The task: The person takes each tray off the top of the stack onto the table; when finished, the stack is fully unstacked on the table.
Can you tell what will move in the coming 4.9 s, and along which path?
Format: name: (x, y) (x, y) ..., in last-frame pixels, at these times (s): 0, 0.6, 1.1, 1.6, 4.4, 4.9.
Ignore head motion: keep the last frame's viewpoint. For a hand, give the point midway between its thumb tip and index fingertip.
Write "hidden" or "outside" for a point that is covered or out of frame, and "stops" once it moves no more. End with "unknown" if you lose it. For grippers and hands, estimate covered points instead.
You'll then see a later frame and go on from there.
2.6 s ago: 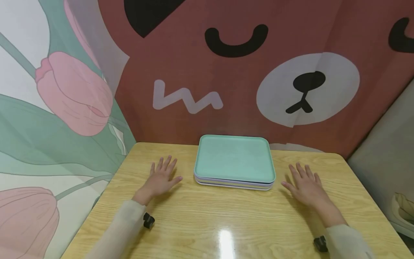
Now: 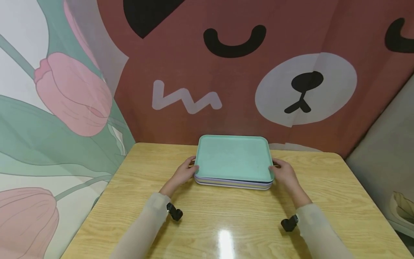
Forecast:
mint green tray: (234, 158) (243, 158) (254, 162) (268, 165) (320, 177) (316, 177)
right hand: (273, 162) (282, 161) (296, 166) (308, 169) (375, 181) unknown

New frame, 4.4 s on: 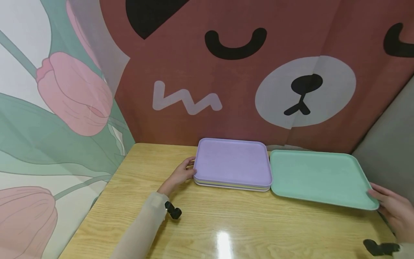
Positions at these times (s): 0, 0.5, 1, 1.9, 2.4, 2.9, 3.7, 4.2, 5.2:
lilac purple tray: (233, 162) (233, 162) (233, 162) (233, 162) (232, 161) (229, 160) (223, 162) (216, 165) (197, 163)
left hand: (198, 164) (198, 164) (198, 164) (198, 164) (197, 163) (193, 161) (189, 163) (181, 163) (162, 163)

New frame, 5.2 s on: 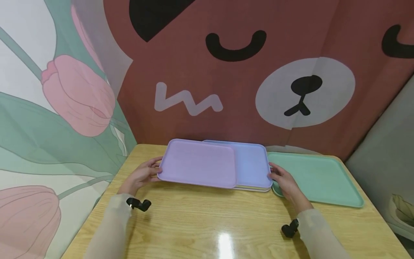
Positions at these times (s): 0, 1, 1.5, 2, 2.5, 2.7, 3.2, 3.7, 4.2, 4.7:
lilac purple tray: (199, 163) (175, 161) (165, 160) (159, 159) (156, 163) (157, 162) (161, 165) stops
left hand: (164, 164) (140, 163) (129, 163) (123, 162) (120, 164) (122, 163) (127, 164) (151, 158) (175, 159) (189, 161)

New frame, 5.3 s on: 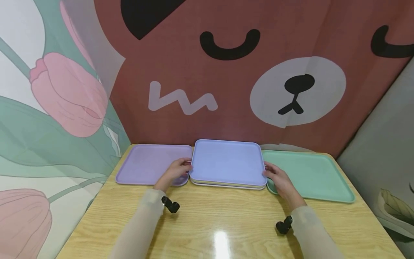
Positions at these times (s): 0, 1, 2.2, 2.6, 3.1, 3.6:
periwinkle blue tray: (228, 162) (228, 161) (235, 164) (247, 171) (262, 180) (274, 187)
right hand: (266, 166) (265, 166) (274, 166) (289, 174) (306, 185) (323, 194)

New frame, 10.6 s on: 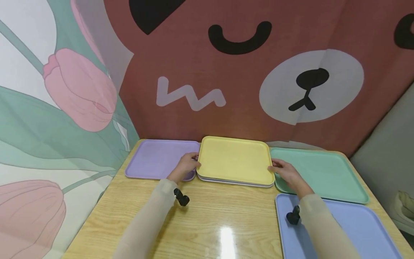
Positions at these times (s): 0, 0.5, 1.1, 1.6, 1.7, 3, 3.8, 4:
yellow tray: (235, 160) (230, 161) (219, 166) (208, 170) (205, 172) (171, 187) (156, 200) (154, 203)
left hand: (202, 160) (197, 160) (186, 161) (175, 165) (171, 167) (134, 184) (117, 197) (115, 199)

